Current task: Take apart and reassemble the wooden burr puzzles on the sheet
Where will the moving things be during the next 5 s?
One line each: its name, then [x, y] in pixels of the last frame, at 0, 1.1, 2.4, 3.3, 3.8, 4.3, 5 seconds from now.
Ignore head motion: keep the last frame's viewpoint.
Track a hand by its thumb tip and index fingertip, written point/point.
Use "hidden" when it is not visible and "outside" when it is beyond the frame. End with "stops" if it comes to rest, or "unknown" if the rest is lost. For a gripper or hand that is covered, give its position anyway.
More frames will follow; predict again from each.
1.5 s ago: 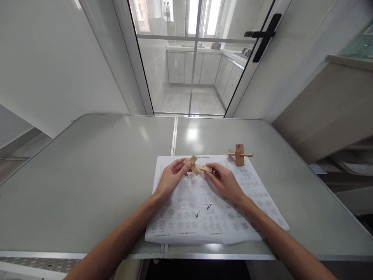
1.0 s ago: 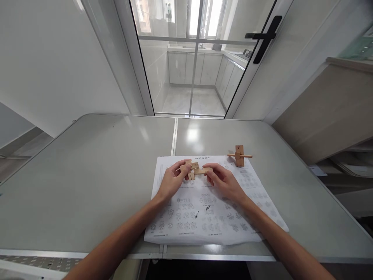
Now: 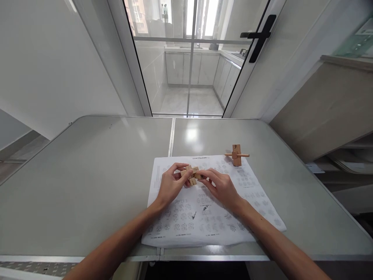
pale notched wooden block: [197, 175] [195, 176] [197, 174] [203, 165] [222, 155] stops
left hand: [193, 170]/[190, 168] [203, 192]/[198, 169] [205, 193]/[200, 167] [194, 176]/[189, 156] [194, 180]/[197, 175] [196, 186]/[199, 187] [196, 186]/[199, 188]
right hand: [203, 178]/[197, 175] [203, 180]/[197, 174] [208, 172]/[205, 175] [207, 165]/[205, 174] [220, 158]/[217, 161] [206, 170]/[207, 173] [210, 166]/[212, 172]

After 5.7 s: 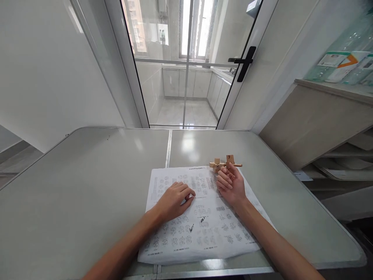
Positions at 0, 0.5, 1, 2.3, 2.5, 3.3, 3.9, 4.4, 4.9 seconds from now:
brown slotted wooden slat: [230, 160] [231, 161] [233, 160] [187, 182] [191, 184] [193, 190] stops
brown slotted wooden slat: hidden hidden hidden [180, 183] [183, 186] [187, 192] stops
left hand: [192, 197]/[195, 199] [192, 198]/[194, 200] [191, 197]/[195, 195] [195, 195]/[186, 168] [199, 201]/[188, 171] [202, 213]/[194, 176] stops
right hand: [228, 163]/[228, 174] [227, 163]/[226, 170] [225, 164]/[220, 174] [197, 191]/[199, 192] [202, 183]/[203, 192] [201, 184]/[204, 194] [204, 189]/[203, 196] [204, 187]/[203, 198] [204, 185]/[201, 184]

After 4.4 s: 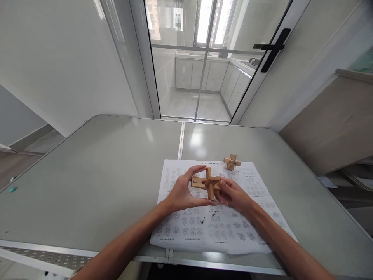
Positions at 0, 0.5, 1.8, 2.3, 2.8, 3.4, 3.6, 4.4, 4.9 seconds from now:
brown slotted wooden slat: [210, 184] [210, 184] [222, 186] [218, 183] [212, 192] [213, 198] stops
brown slotted wooden slat: hidden hidden [204, 182] [202, 168] [201, 169] [207, 176] [211, 182] [216, 183] [221, 188]
brown slotted wooden slat: [199, 183] [200, 183] [213, 185] [206, 168] [205, 168] [201, 177] [205, 180] [208, 180] [211, 182]
left hand: [215, 208]/[208, 167] [216, 206]/[207, 167] [207, 186]/[208, 185] [195, 165]/[197, 171] [195, 163]/[196, 171] [200, 169]/[201, 178] [204, 174]/[204, 184] stops
right hand: [218, 180]/[215, 191] [219, 179]/[215, 177] [225, 173]/[227, 182] [219, 172]/[221, 179] [209, 179]/[211, 186] [218, 174]/[212, 168] [212, 183]/[207, 172] [216, 183]/[214, 177] [223, 184]/[217, 179]

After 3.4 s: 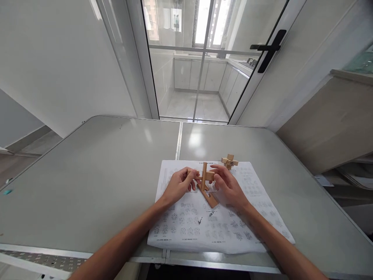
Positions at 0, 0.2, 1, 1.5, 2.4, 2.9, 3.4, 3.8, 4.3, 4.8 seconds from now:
brown slotted wooden slat: [204, 177] [208, 182] [213, 184] [218, 188] [210, 184] [208, 184] [208, 185] [212, 193] [205, 184] [198, 176]
brown slotted wooden slat: [199, 177] [203, 181] [205, 180] [207, 183] [199, 195] [202, 200] [202, 202] [204, 206] [203, 208] hidden
left hand: [197, 170]/[198, 179] [202, 175]/[201, 184] [200, 172]/[199, 184] [202, 174]/[201, 186] [200, 179]/[194, 190] [202, 186]/[196, 189] [201, 187]/[196, 185] [210, 201]/[211, 187] [216, 217]/[219, 203] [198, 183]/[199, 178]
right hand: [215, 174]/[210, 168] [210, 184]/[205, 172] [213, 183]/[212, 177] [220, 185]/[215, 180] [209, 181]/[206, 173] [209, 183]/[205, 177] [209, 182]/[205, 179] [212, 179]/[207, 178] [214, 176]/[208, 177] [214, 174]/[210, 174]

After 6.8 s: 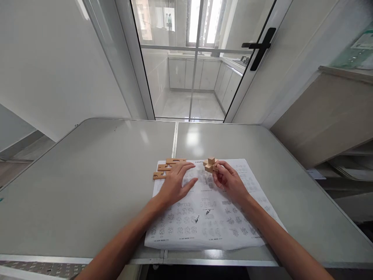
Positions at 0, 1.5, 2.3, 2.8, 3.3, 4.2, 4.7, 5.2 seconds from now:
pale notched wooden block: [210, 165] [199, 180] [196, 190] [188, 197] [188, 197] hidden hidden [201, 194]
pale notched wooden block: hidden [197, 173] hidden hidden hidden [194, 173] [195, 181] [197, 187]
left hand: [196, 179]/[197, 167] [203, 187]/[198, 177] [199, 177]/[205, 177] [192, 172]/[197, 176] [195, 175]/[196, 176] [203, 185]/[195, 163] [202, 193]/[199, 173] [205, 202]/[203, 176]
right hand: [218, 165]/[215, 168] [206, 182]/[205, 178] [203, 185]/[199, 177] [202, 185]/[199, 178] [195, 195]/[193, 191] [205, 180]/[204, 177] [213, 179]/[216, 181] [206, 185]/[205, 190]

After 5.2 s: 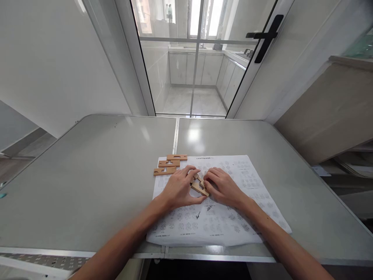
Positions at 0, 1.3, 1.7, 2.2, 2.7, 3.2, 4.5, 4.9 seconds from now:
pale notched wooden block: [201, 191] [195, 187] [196, 189] [193, 192] [190, 187] hidden [170, 186] [170, 186]
pale notched wooden block: [197, 183] [195, 182] [200, 184] [194, 186] hidden hidden [173, 180] [173, 180]
pale notched wooden block: hidden [200, 177] [203, 177] hidden hidden hidden [176, 174] [176, 174]
left hand: [205, 198]/[204, 172] [204, 197]/[201, 172] [206, 198]/[203, 175] [200, 194]/[199, 184] [199, 189]/[195, 185] [190, 182]/[188, 184] [169, 155]/[169, 154] [172, 159]/[170, 155]
right hand: [206, 181]/[206, 186] [203, 180]/[199, 177] [207, 172]/[204, 173] [207, 173]/[205, 173] stops

